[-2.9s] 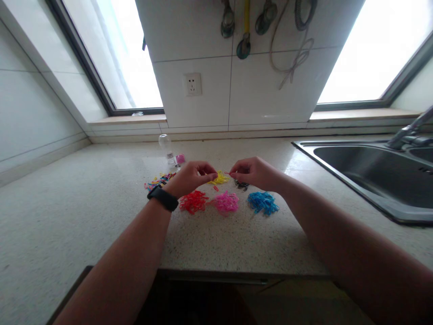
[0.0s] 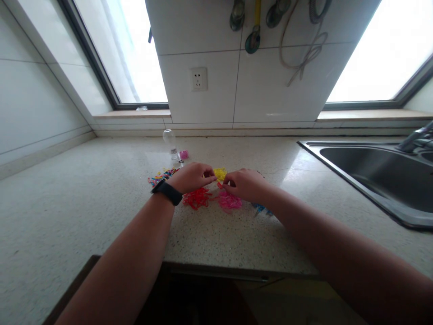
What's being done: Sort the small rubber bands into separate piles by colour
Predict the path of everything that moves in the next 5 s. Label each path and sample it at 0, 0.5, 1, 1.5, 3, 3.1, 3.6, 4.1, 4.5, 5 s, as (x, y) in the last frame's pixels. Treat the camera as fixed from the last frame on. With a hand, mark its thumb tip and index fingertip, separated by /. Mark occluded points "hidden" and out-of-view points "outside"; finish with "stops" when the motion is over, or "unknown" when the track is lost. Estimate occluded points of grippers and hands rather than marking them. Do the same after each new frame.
left hand: (216, 179)/(213, 181) (216, 179)/(213, 182) (216, 179)/(213, 182) (217, 179)/(213, 181) (219, 194)/(220, 192) (220, 195)/(220, 194) (218, 194)/(220, 196) (219, 196)/(222, 199) (221, 191)/(221, 192) (221, 190)/(220, 190)

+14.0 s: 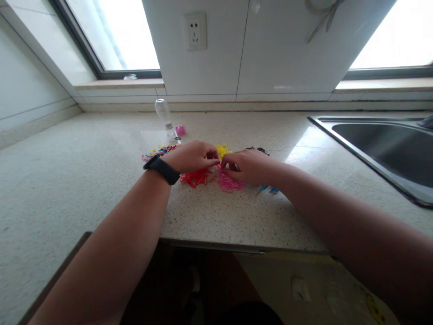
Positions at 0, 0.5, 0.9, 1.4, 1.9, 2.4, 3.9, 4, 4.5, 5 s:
right hand: (227, 171)/(225, 171) (226, 171)/(226, 171) (226, 172)/(225, 171) (226, 172)/(225, 171) (226, 172)/(224, 170) (225, 172)/(225, 170) (224, 163)/(219, 164) (223, 163)/(219, 163) (223, 164)/(219, 164) (222, 169)/(221, 168)

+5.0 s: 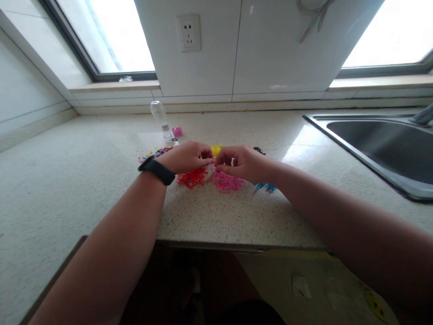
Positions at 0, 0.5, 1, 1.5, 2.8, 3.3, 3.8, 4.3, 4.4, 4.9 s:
left hand: (214, 162)/(210, 165) (217, 167)/(213, 167) (220, 171)/(215, 168) (219, 166)/(215, 167) (217, 170)/(212, 168) stops

